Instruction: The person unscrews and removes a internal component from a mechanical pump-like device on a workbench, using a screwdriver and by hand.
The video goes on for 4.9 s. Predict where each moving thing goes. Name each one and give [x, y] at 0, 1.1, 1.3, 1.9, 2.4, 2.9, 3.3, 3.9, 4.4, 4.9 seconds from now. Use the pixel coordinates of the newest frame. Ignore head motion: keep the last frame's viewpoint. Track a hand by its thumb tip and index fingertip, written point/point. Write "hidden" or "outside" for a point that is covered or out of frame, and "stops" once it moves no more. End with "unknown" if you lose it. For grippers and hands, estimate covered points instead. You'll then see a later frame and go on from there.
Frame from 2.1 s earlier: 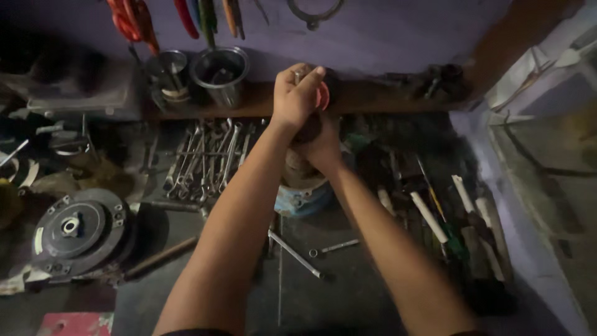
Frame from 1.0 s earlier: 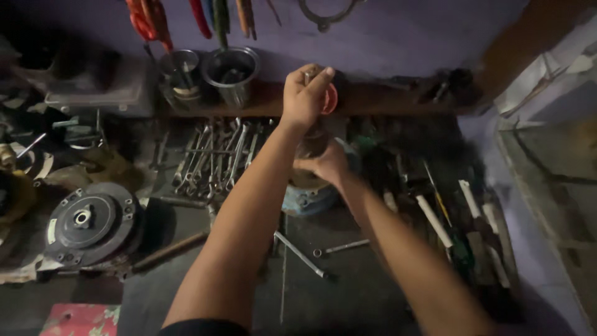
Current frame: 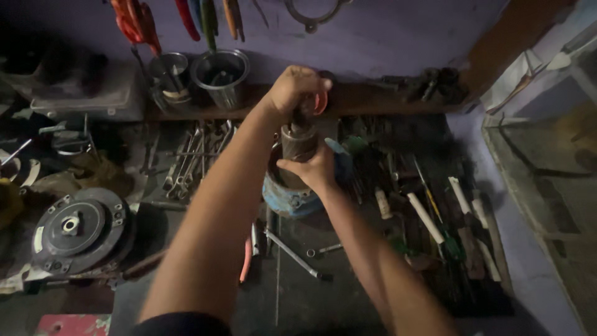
left hand: [326, 84]/[313, 94] [310, 66]/[304, 86] [314, 69]/[306, 90] [313, 69]/[308, 88] [315, 68]/[305, 89] [314, 69]/[308, 88] [313, 70]/[303, 93] [313, 69]/[305, 91] [313, 67]/[300, 89] [312, 67]/[305, 88]
right hand: [280, 161]/[301, 133] [287, 147]/[302, 122] [285, 168]/[304, 137] [284, 156]/[301, 137] [286, 164]/[296, 139] [289, 144]/[307, 119] [285, 160]/[302, 135] [288, 160]/[299, 138] [285, 144]/[294, 117] [286, 167]/[293, 136]

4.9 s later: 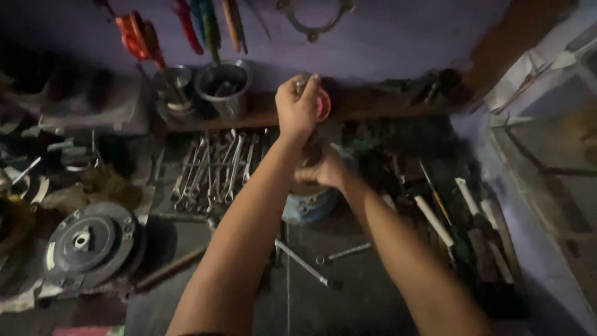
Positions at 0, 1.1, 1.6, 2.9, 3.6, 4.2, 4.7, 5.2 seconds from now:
left hand: [316, 77]/[310, 98] [319, 77]/[313, 96] [314, 79]/[311, 98] [318, 75]/[310, 96] [318, 76]/[316, 84] [322, 83]/[310, 102] [322, 86]/[309, 104] [321, 88]/[311, 107]
right hand: [292, 176]/[298, 145] [299, 153]/[301, 130] [295, 177]/[300, 144] [293, 172]/[309, 141] [291, 168]/[311, 133] [297, 161]/[301, 135] [291, 183]/[307, 138] [299, 168]/[305, 132]

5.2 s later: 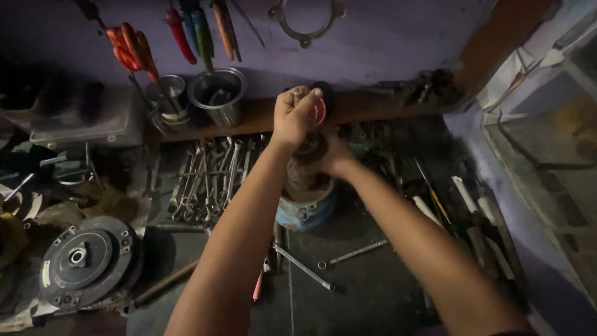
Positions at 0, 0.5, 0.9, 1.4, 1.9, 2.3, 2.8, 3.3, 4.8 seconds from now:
right hand: [298, 171]/[303, 135] [297, 189]/[298, 140] [292, 185]/[298, 148] [288, 160]/[295, 133] [290, 178]/[292, 147] [293, 180]/[297, 141] [296, 163]/[297, 139] [293, 192]/[291, 158] [301, 167]/[309, 131]

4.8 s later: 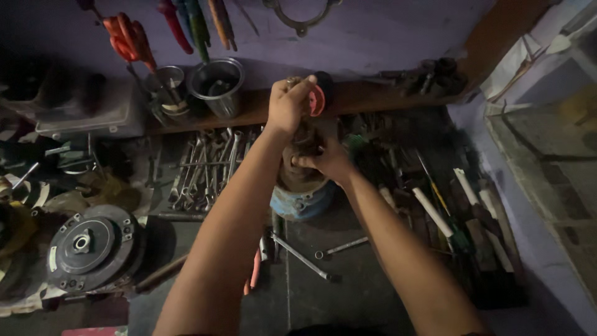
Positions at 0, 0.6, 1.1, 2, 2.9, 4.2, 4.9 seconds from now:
left hand: [310, 78]/[301, 97] [311, 79]/[306, 96] [314, 81]/[307, 100] [324, 83]/[312, 101] [324, 77]/[309, 93] [318, 85]/[310, 88] [317, 85]/[305, 87]
right hand: [295, 161]/[305, 125] [291, 163]/[291, 133] [288, 153]/[298, 123] [287, 161]/[302, 141] [288, 162]/[301, 140] [284, 162]/[303, 135] [286, 161]/[302, 134]

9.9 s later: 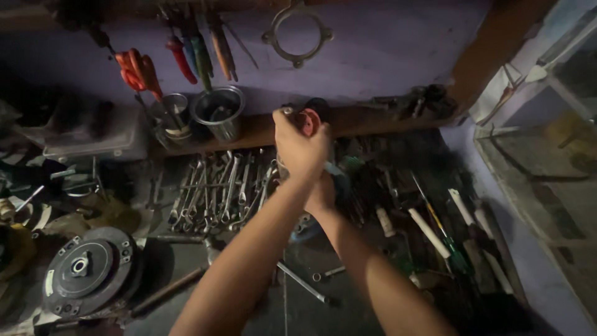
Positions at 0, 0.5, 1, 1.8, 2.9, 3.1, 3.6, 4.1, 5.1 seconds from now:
rusty metal rotor with shaft: [294, 165] [296, 163] [295, 167] [293, 171] [290, 175] [289, 174] [287, 174] [288, 173] [287, 182]
green-handled screwdriver: hidden hidden [404, 267] hidden [338, 211] [340, 192] [321, 219] [308, 213] [324, 213]
left hand: [310, 115]/[294, 114] [315, 115]/[298, 119] [318, 117]/[300, 118] [301, 107]/[289, 117] [303, 113]/[287, 122] [301, 113]/[284, 121] [301, 110]/[284, 119] [301, 110]/[284, 118] [303, 121]/[286, 130]
right hand: [280, 186]/[300, 158] [285, 182]/[296, 162] [281, 191]/[308, 157] [349, 201]/[368, 183] [343, 222]/[345, 208] [347, 202]/[348, 185] [330, 224]/[337, 216] [313, 216]/[323, 211] [334, 217]/[340, 210]

